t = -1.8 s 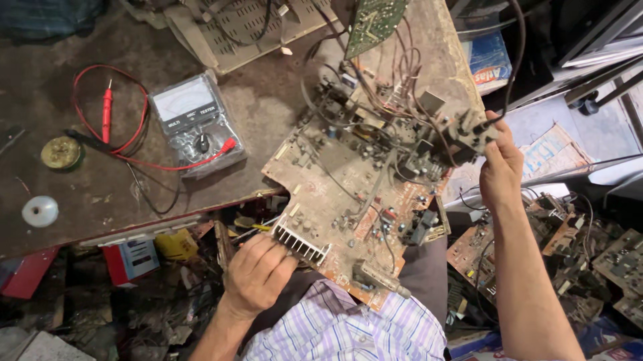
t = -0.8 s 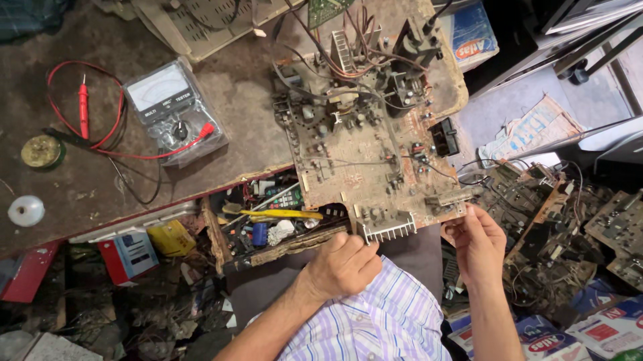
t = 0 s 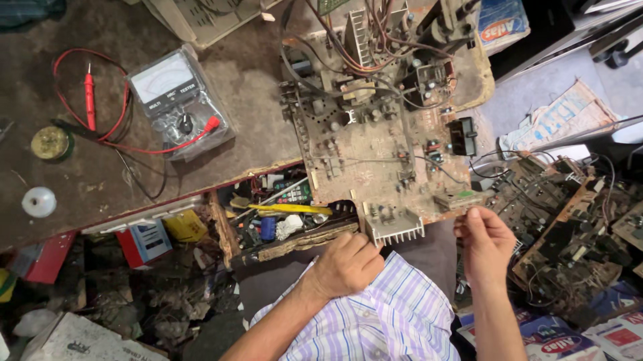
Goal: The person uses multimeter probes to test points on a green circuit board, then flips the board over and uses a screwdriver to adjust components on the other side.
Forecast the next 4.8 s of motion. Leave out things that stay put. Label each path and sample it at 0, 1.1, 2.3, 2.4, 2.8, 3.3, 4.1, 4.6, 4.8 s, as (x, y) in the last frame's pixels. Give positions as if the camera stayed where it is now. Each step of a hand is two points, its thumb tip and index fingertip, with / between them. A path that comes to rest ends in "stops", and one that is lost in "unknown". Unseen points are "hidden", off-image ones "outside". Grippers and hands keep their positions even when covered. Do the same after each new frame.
large dusty brown circuit board: (384, 125) (410, 92) (414, 90) (414, 83) (407, 80) (403, 86) stops
left hand: (378, 258)/(368, 263) (309, 187)/(283, 163) (335, 213)/(306, 178) (339, 214)/(312, 181) (328, 190)/(303, 160) (340, 188)/(324, 151) (334, 183)/(326, 153) stops
right hand: (474, 212)/(468, 210) (568, 36)/(554, 44) (552, 124)/(548, 105) (547, 107)/(543, 90) (577, 165)/(527, 174) (409, 198)/(418, 209) (404, 196)/(417, 209) stops

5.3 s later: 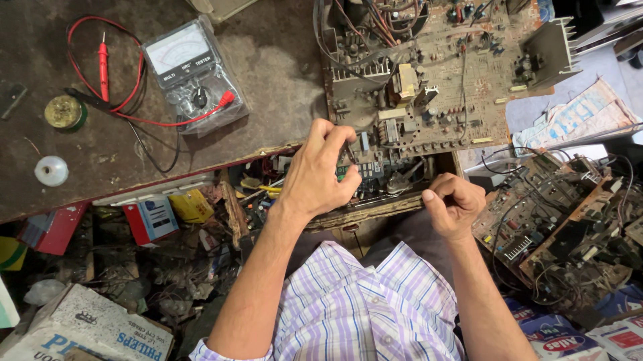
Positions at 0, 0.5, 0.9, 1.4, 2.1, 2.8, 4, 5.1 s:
long red-handled screwdriver: hidden hidden hidden hidden hidden (318, 156) (331, 221) (376, 226)
left hand: (353, 168)/(350, 139) (354, 165)/(350, 137) (353, 166)/(350, 137) (353, 166)/(350, 137) (346, 168)/(340, 132) (308, 172)/(313, 165) (302, 223)/(318, 209) (364, 202)/(362, 169)
right hand: (426, 186)/(439, 198) (426, 186)/(439, 198) (426, 186)/(439, 199) (427, 186)/(439, 199) (425, 183)/(438, 196) (418, 175)/(430, 198) (446, 189)/(434, 200) (387, 253)/(367, 243)

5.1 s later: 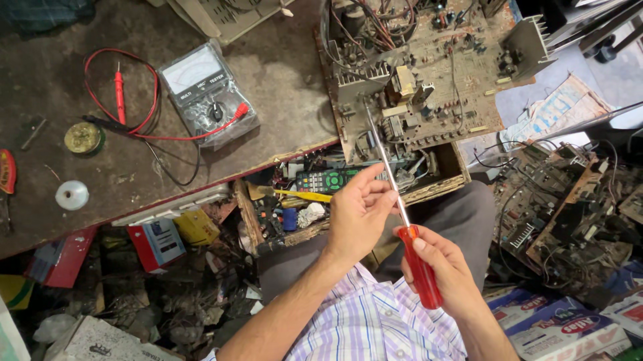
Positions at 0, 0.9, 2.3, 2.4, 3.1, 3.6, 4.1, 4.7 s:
long red-handled screwdriver: (405, 216) (400, 212) (402, 213) (403, 213) (393, 208) (406, 220) (410, 222) (404, 211)
left hand: (392, 194)/(386, 164) (393, 194)/(384, 164) (396, 193)/(385, 164) (396, 192)/(385, 163) (392, 191)/(384, 163) (338, 122)/(335, 84) (356, 126)/(356, 79) (374, 143)/(357, 75)
right hand: (418, 239)/(396, 234) (415, 238)/(393, 231) (422, 233)/(390, 233) (424, 234)/(390, 234) (401, 239)/(392, 229) (417, 249)/(402, 236) (424, 254)/(407, 241) (418, 241)/(400, 230)

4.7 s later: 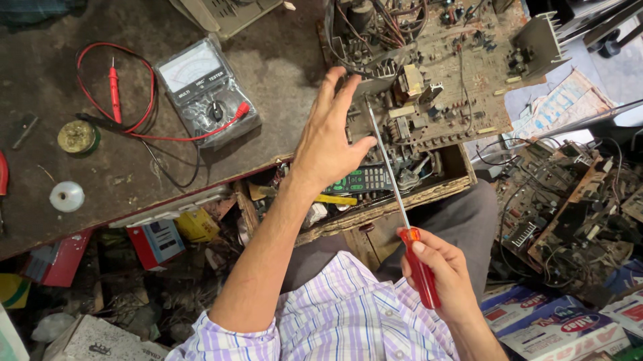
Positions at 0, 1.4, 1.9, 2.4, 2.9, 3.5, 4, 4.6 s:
long red-handled screwdriver: (404, 213) (406, 213) (409, 215) (409, 215) (394, 218) (402, 220) (402, 221) (395, 223)
left hand: (373, 144)/(355, 74) (372, 141)/(354, 74) (371, 141)/(354, 74) (349, 139)/(352, 77) (346, 138)/(353, 77) (339, 138)/(352, 80) (379, 217)/(379, 229) (416, 287)/(420, 279)
right hand: (418, 244)/(399, 232) (422, 240)/(400, 231) (426, 236)/(399, 232) (424, 227)/(396, 226) (395, 201)/(373, 208) (394, 210)/(397, 213) (388, 208)/(395, 210) (392, 197)/(376, 195)

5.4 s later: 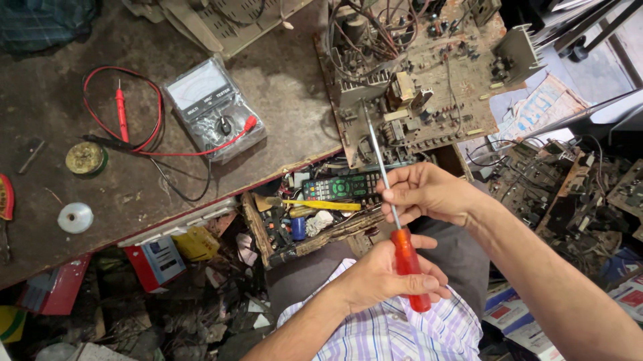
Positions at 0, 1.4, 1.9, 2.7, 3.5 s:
long red-handled screwdriver: (396, 218) (397, 216) (396, 214) (398, 214) (452, 223)
left hand: (432, 281)/(432, 243) (433, 281)/(425, 235) (433, 281)/(425, 235) (430, 282)/(425, 236) (362, 126)/(358, 125)
right hand: (388, 193)/(379, 194) (385, 193)/(385, 199) (391, 189)/(384, 195) (382, 190)/(387, 196) (445, 229)/(443, 219)

